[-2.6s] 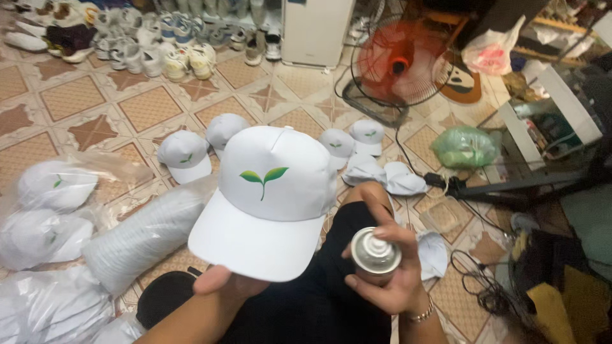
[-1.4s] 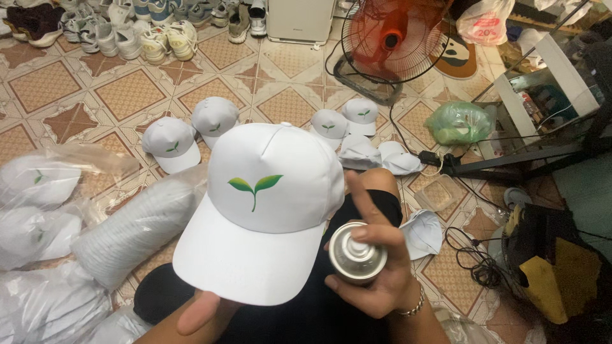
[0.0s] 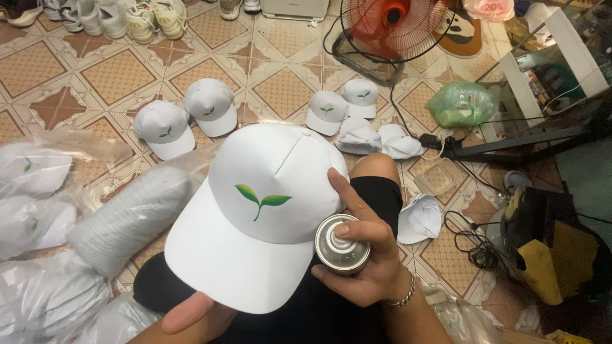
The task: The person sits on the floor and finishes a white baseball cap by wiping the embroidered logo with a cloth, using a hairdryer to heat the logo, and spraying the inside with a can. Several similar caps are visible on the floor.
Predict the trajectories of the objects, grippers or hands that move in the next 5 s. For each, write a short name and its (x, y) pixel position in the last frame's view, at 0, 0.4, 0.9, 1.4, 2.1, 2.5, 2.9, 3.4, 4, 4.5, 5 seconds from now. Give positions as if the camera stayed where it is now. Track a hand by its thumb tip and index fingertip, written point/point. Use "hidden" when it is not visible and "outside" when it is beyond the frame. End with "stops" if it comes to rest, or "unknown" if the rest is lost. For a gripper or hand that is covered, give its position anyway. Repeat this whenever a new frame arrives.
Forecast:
white baseball cap with green leaf logo: hidden (239, 196) (241, 188) (243, 199) (254, 193) (250, 186) (224, 134) (278, 155) (278, 165) (282, 163) (286, 166)
metal spray can: (342, 246) (382, 212) (350, 208) (347, 198) (327, 176) (316, 212) (398, 214) (330, 185) (322, 169) (324, 183) (329, 197)
right hand: (316, 267)/(341, 228) (349, 218)/(395, 181) (327, 211)/(354, 178) (322, 210)/(346, 171) (313, 193)/(315, 150) (310, 230)/(310, 189) (368, 213)/(408, 179) (316, 198)/(330, 158) (311, 182)/(320, 140) (316, 194)/(321, 155) (318, 207)/(325, 167)

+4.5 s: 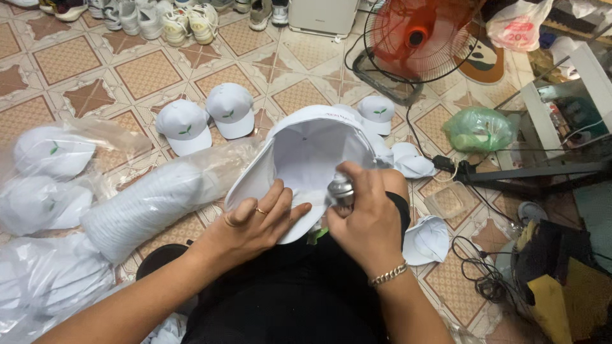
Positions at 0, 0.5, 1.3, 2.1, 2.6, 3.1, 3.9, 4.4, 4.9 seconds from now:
white baseball cap with green leaf logo: (302, 170) (305, 173) (274, 133) (294, 125) hidden hidden (303, 139) (313, 130) (310, 142)
metal spray can: (341, 193) (345, 207) (433, 217) (417, 297) (412, 320) stops
brown cardboard strip: hidden hidden hidden (359, 276) (359, 276) (359, 276) (355, 275) (370, 242) (430, 211)
left hand: (283, 221)/(306, 198) (286, 222)/(310, 201) (257, 181)/(286, 172) (274, 110)/(289, 109) unknown
right hand: (332, 203)/(341, 166) (332, 216)/(344, 178) (401, 209)/(452, 195) outside (435, 343)/outside (438, 215)/(437, 213) (350, 260)/(360, 264) (368, 229)/(373, 230) (454, 202)/(451, 186)

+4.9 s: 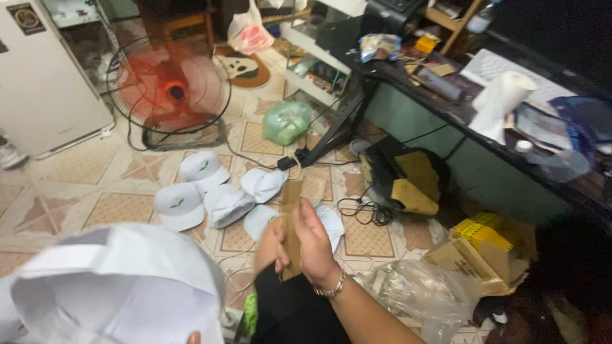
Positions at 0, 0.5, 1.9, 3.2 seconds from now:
white baseball cap with green leaf logo: (120, 287) (208, 328) outside (214, 340)
brown cardboard strip: (291, 229) (256, 317) outside (212, 343)
left hand: (193, 297)/(164, 273) (206, 301)/(199, 281) outside outside
right hand: (295, 216)/(285, 204) (281, 318)/(267, 302) outside outside/(205, 331)

